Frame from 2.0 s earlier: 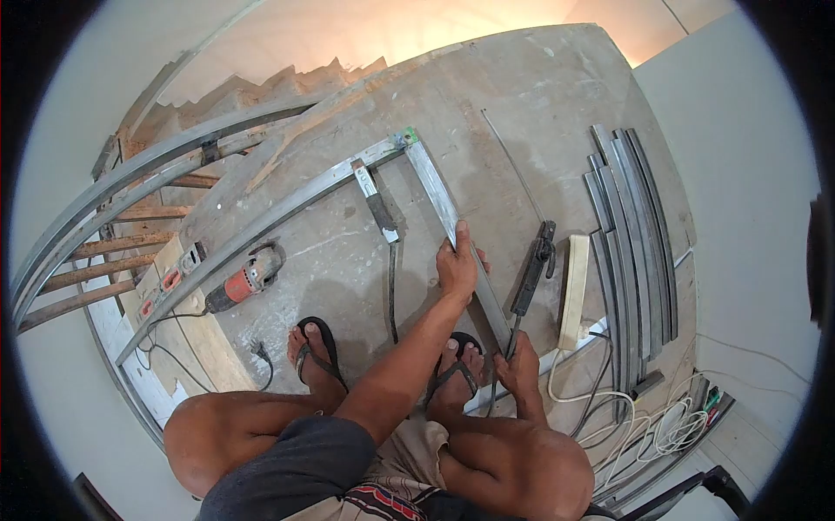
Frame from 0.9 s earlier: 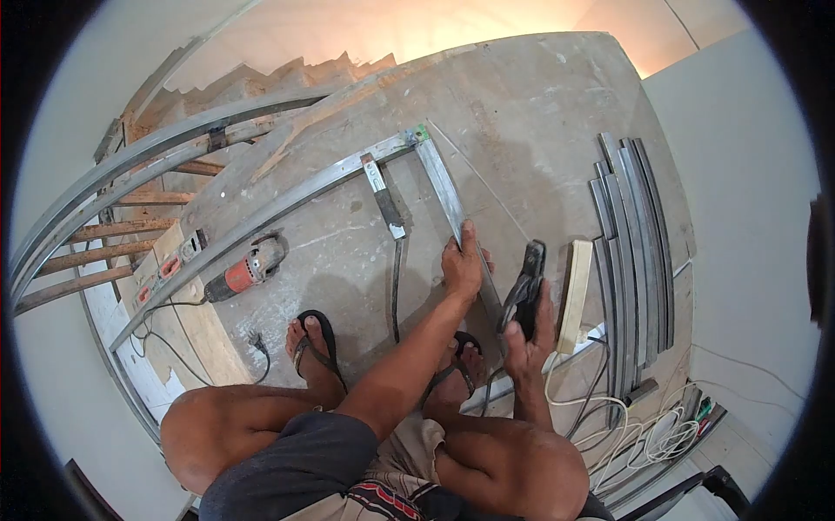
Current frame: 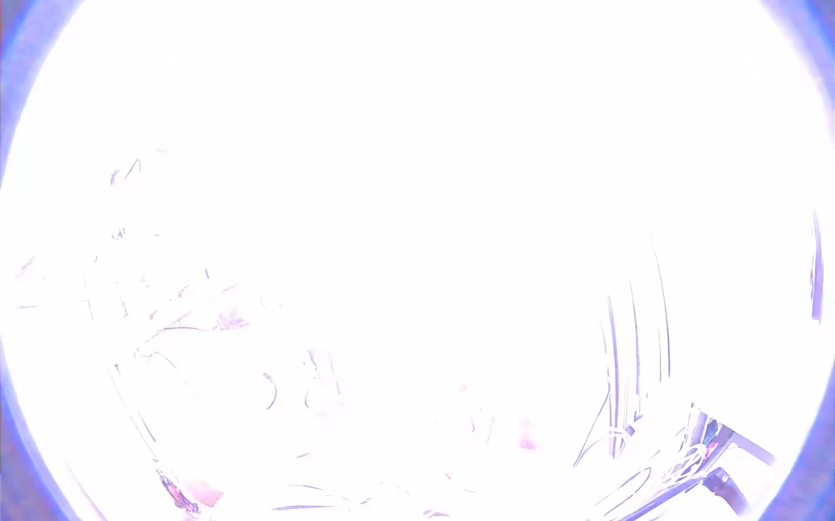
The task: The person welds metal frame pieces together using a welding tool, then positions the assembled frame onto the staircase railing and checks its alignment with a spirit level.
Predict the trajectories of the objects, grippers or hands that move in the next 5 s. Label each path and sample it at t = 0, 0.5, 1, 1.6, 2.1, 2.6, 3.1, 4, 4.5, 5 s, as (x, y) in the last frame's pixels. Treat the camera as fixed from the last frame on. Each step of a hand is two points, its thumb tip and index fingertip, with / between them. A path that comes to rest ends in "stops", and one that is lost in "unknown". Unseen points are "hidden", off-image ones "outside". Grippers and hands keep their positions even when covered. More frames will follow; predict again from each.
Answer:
black welding electrode holder with rod: (514, 341) (515, 341) (513, 341) (529, 340) (529, 340) (523, 334) (459, 241) (449, 227) (534, 297) (527, 335)
right hand: (476, 384)/(530, 331) (479, 381)/(531, 329) (478, 381)/(531, 329) (486, 382)/(542, 331) (488, 379)/(546, 329) (531, 355)/(532, 318) (503, 212)/(459, 223) (489, 200)/(452, 213) (518, 334)/(557, 286) (493, 381)/(545, 325)

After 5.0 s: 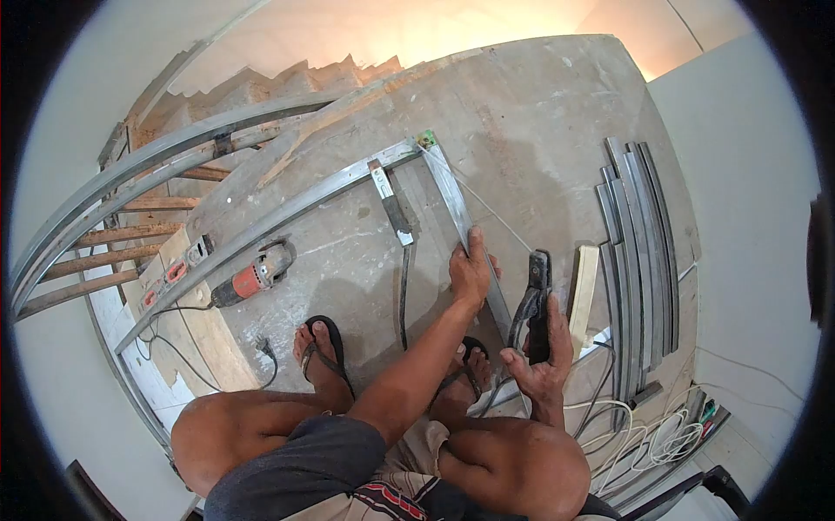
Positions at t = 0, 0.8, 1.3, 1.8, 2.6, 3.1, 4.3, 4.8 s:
left hand: (474, 229)/(483, 251) (477, 233)/(482, 248) (477, 241)/(469, 247) (476, 234)/(475, 257) (473, 229)/(484, 253) (475, 228)/(484, 248) (475, 228)/(485, 248) (464, 230)/(453, 239)

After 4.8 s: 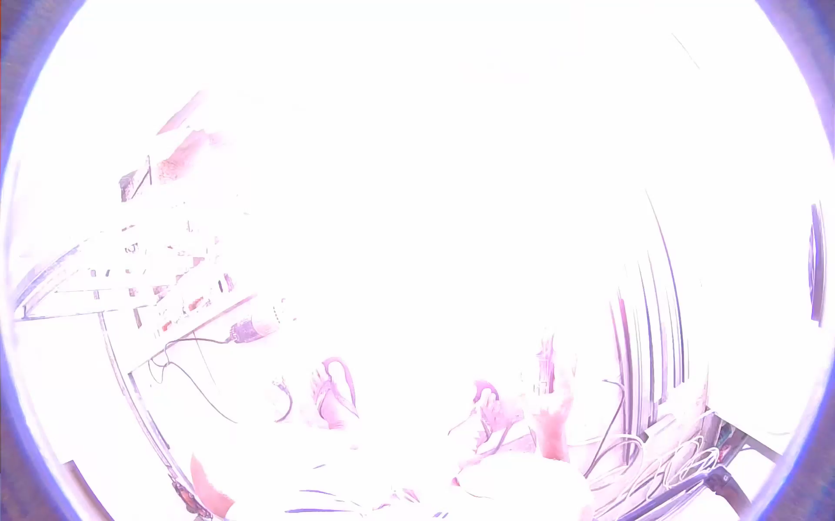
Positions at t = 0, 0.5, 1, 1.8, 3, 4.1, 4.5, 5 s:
black welding electrode holder with rod: (544, 358) (539, 341) stops
left hand: (473, 280)/(463, 288) (485, 279)/(487, 303) (484, 276)/(493, 297) stops

